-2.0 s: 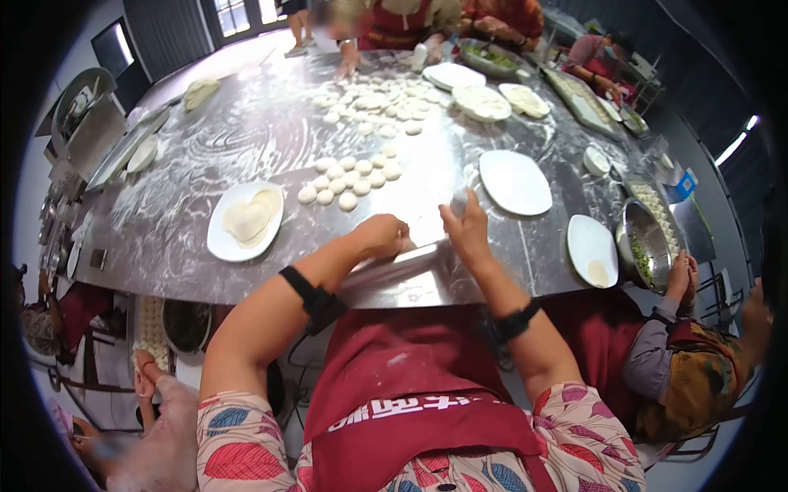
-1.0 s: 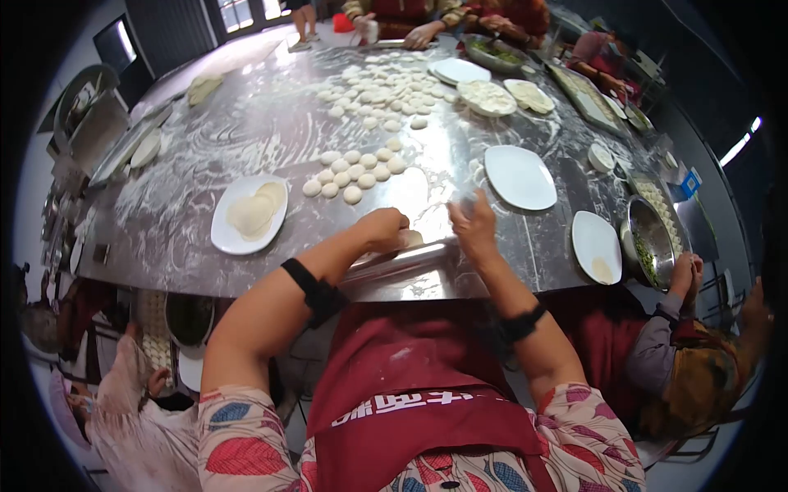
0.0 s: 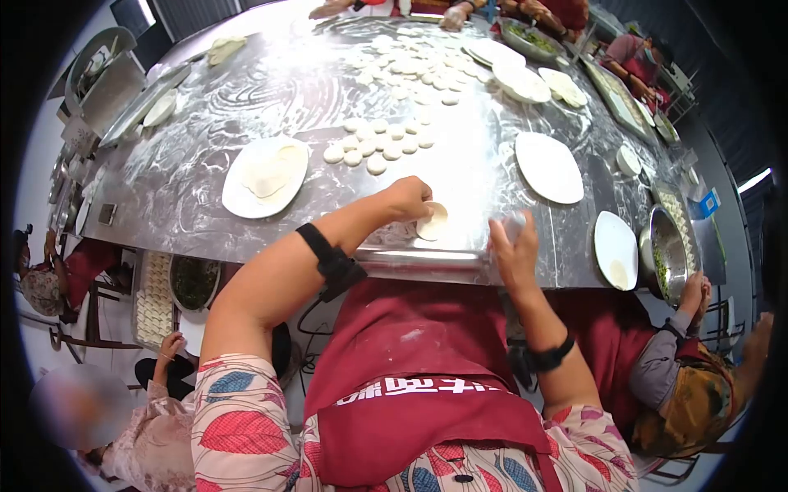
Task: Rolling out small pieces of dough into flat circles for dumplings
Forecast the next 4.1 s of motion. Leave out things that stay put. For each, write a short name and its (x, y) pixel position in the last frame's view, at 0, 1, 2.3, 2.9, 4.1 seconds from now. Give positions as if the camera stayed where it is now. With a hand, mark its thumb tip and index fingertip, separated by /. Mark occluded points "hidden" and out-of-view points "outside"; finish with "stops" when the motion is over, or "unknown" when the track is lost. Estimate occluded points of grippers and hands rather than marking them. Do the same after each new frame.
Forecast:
steel rolling pin with handle: (421, 260) (424, 258) (425, 234) (422, 252) (412, 240)
flattened dough round: (432, 221) (439, 223) (454, 215) (430, 225) (232, 177)
left hand: (430, 212)/(423, 210) (429, 212)/(428, 210) (440, 213)/(436, 209) (435, 228)/(429, 217) (405, 257)/(388, 241)
right hand: (494, 221)/(505, 216) (492, 216)/(503, 210) (477, 177)/(491, 177) (492, 208)/(502, 200) (576, 116)/(572, 119)

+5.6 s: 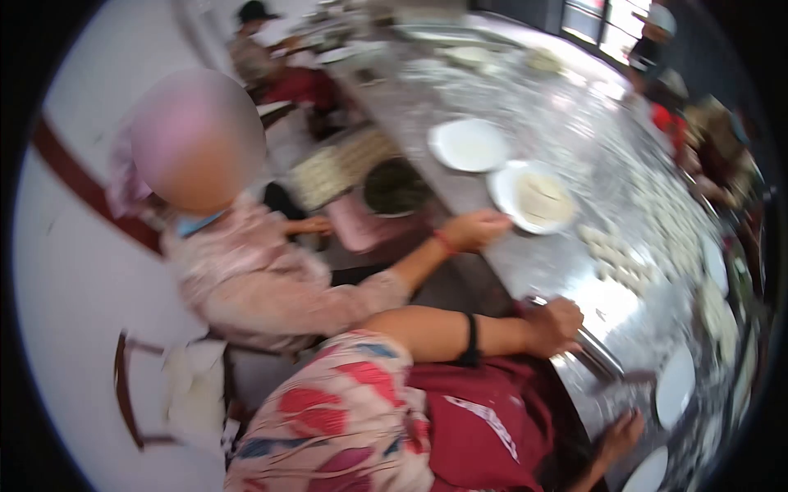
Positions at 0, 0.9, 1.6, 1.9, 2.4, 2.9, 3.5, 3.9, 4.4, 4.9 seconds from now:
steel rolling pin with handle: (581, 341) (590, 346) (596, 351) (591, 348) (589, 347) (587, 351) (585, 350) (587, 349) (587, 347) (593, 351)
small dough piece: hidden hidden hidden hidden hidden (597, 236) (591, 239) (592, 264) stops
left hand: (573, 350)/(574, 329) (577, 346)/(582, 325) (581, 348)/(590, 327) (580, 349)/(585, 326) (576, 348)/(582, 326) (582, 333)/(586, 314) (589, 246)/(588, 230) (588, 269)/(591, 253) (436, 170)/(409, 156) (567, 346)/(584, 326)
right hand: (630, 413)/(636, 409) (654, 405)/(665, 391) (730, 377)/(734, 374) (724, 377)/(727, 373) (684, 375)/(683, 365) (644, 369)/(651, 364) (638, 381)/(644, 383) (639, 375)/(646, 376) (641, 371)/(647, 370) (676, 360)/(669, 350)

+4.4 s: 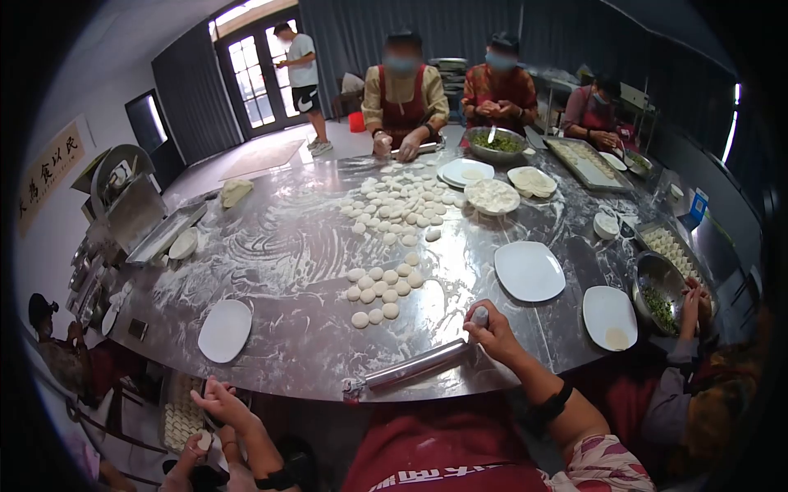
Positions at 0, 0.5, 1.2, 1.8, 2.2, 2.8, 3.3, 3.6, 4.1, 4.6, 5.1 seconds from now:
white square plate: (225, 331) (225, 331) (225, 331) (225, 331) (225, 331) (225, 331) (225, 331) (225, 331) (225, 331) (261, 332) (306, 326)
left hand: (211, 383)/(193, 388) (395, 389)/(387, 368) (404, 383)/(393, 363) (407, 378)/(392, 361) (406, 375)/(392, 355) (402, 382)/(392, 367) (401, 387)/(392, 369) (357, 334)/(348, 323) (290, 318)/(281, 309) (289, 340)/(288, 336) (367, 326)/(357, 309)
right hand: (467, 328)/(471, 322) (488, 281)/(478, 282) (542, 210)/(548, 190) (501, 206)/(503, 195) (489, 199)/(490, 196) (464, 259)/(465, 261) (431, 312)/(427, 300) (463, 291)/(456, 281) (465, 322)/(462, 324) (472, 325)/(468, 325) (473, 331)/(475, 330)

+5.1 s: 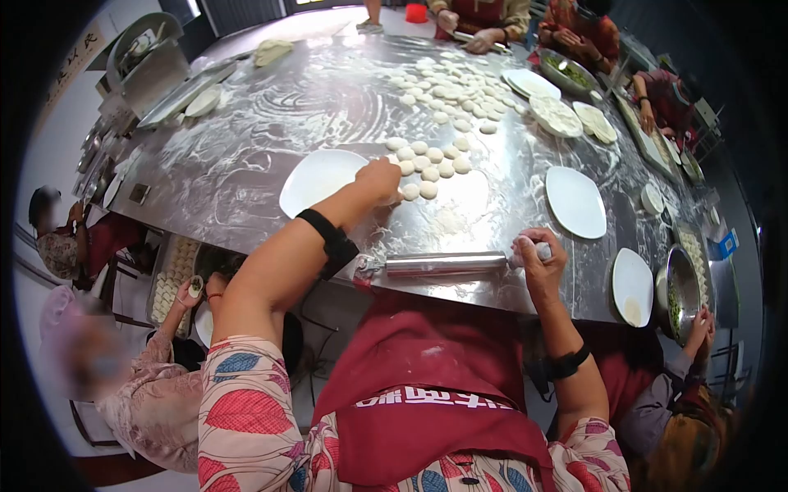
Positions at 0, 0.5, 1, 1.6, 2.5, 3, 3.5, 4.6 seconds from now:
steel rolling pin with handle: (446, 262) (452, 268) (452, 261) (447, 280) (446, 268) (444, 253) (447, 247) (457, 264)
small dough piece: (394, 196) (459, 234) (463, 243) (457, 250) (459, 249) (462, 237) (463, 231) (471, 246)
left hand: (399, 201)/(392, 179) (460, 227)/(459, 223) (461, 244)/(461, 239) (454, 242)/(452, 243) (452, 243)/(449, 242) (460, 234)/(450, 231) (459, 230)/(452, 230) (465, 244)/(463, 235)
right hand: (522, 237)/(523, 237) (521, 248)/(530, 253) (522, 218)/(525, 217) (524, 240)/(530, 238) (521, 225)/(527, 223) (508, 199)/(517, 194) (506, 192)/(513, 189) (520, 223)/(529, 223)

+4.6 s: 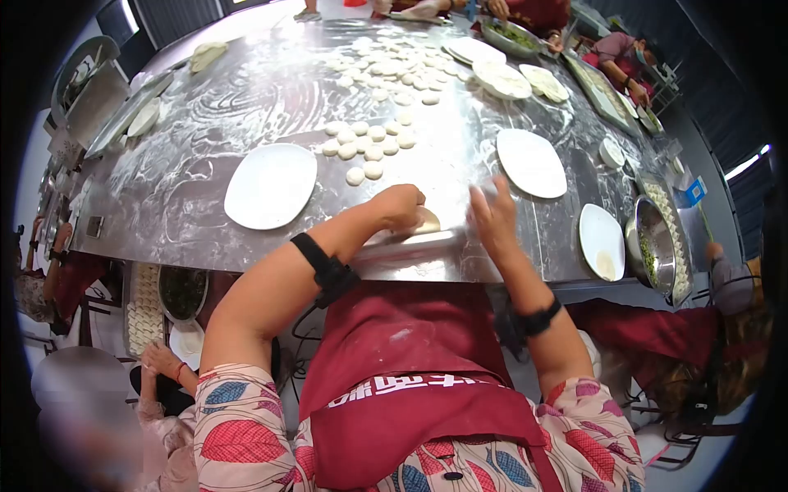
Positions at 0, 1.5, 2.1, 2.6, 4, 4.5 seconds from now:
steel rolling pin with handle: (412, 242) (399, 258) (417, 255) (422, 237) (414, 230) (411, 231)
small dough piece: (425, 221) (284, 162) (275, 166) stops
small dough piece: (355, 176) (355, 176) (400, 195) hidden hidden hidden
left hand: (418, 220)/(416, 212) (303, 155)/(301, 147) (405, 206)/(402, 199) (416, 220)/(414, 217) stops
right hand: (473, 190)/(483, 189) (482, 214)/(490, 216) (477, 205)/(487, 204) (463, 179)/(480, 173) (460, 170)/(476, 165) (454, 171)/(474, 165)

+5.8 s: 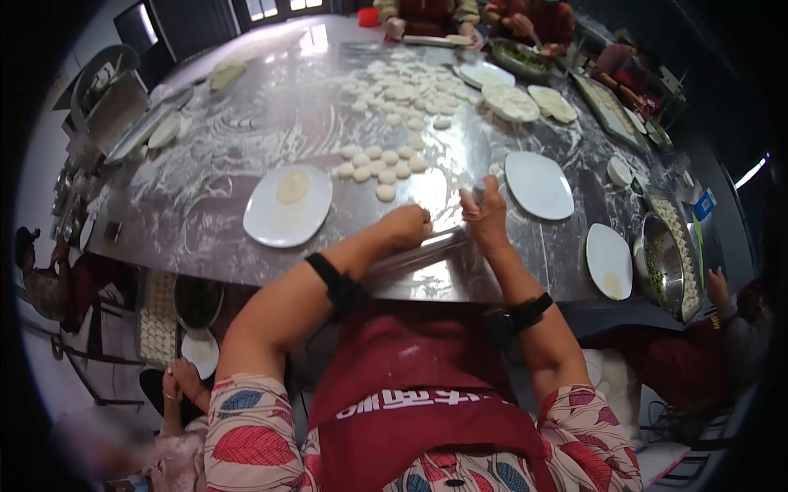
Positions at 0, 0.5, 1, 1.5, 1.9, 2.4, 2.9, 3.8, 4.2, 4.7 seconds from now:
steel rolling pin with handle: (416, 252) (411, 251) (415, 256) (417, 264) (416, 253) (408, 256) (411, 275) (417, 271) (416, 274) (413, 256)
small dough piece: (430, 229) (429, 237) (434, 239) (435, 243) (435, 235) (429, 234) (300, 182) (292, 182) stops
small dough piece: (385, 193) (385, 193) (385, 193) (385, 193) (385, 193) (385, 193) (385, 193) (421, 244) (423, 245) (428, 239)
left hand: (429, 234)/(424, 229) (428, 233)/(425, 231) (428, 234)/(427, 230) (428, 236)/(426, 235) (431, 237)/(428, 233) (426, 237)/(418, 232) (316, 173)/(315, 160) (427, 240)/(424, 234) (417, 237)/(417, 232) (423, 236)/(423, 236)
right hand: (463, 195)/(480, 190) (464, 193)/(480, 189) (470, 202)/(486, 198) (476, 213)/(491, 207) (469, 197)/(484, 192) (469, 195)/(479, 188) (482, 232)/(494, 231) (480, 228)/(491, 227) (481, 227)/(494, 226) (468, 199)/(481, 195)

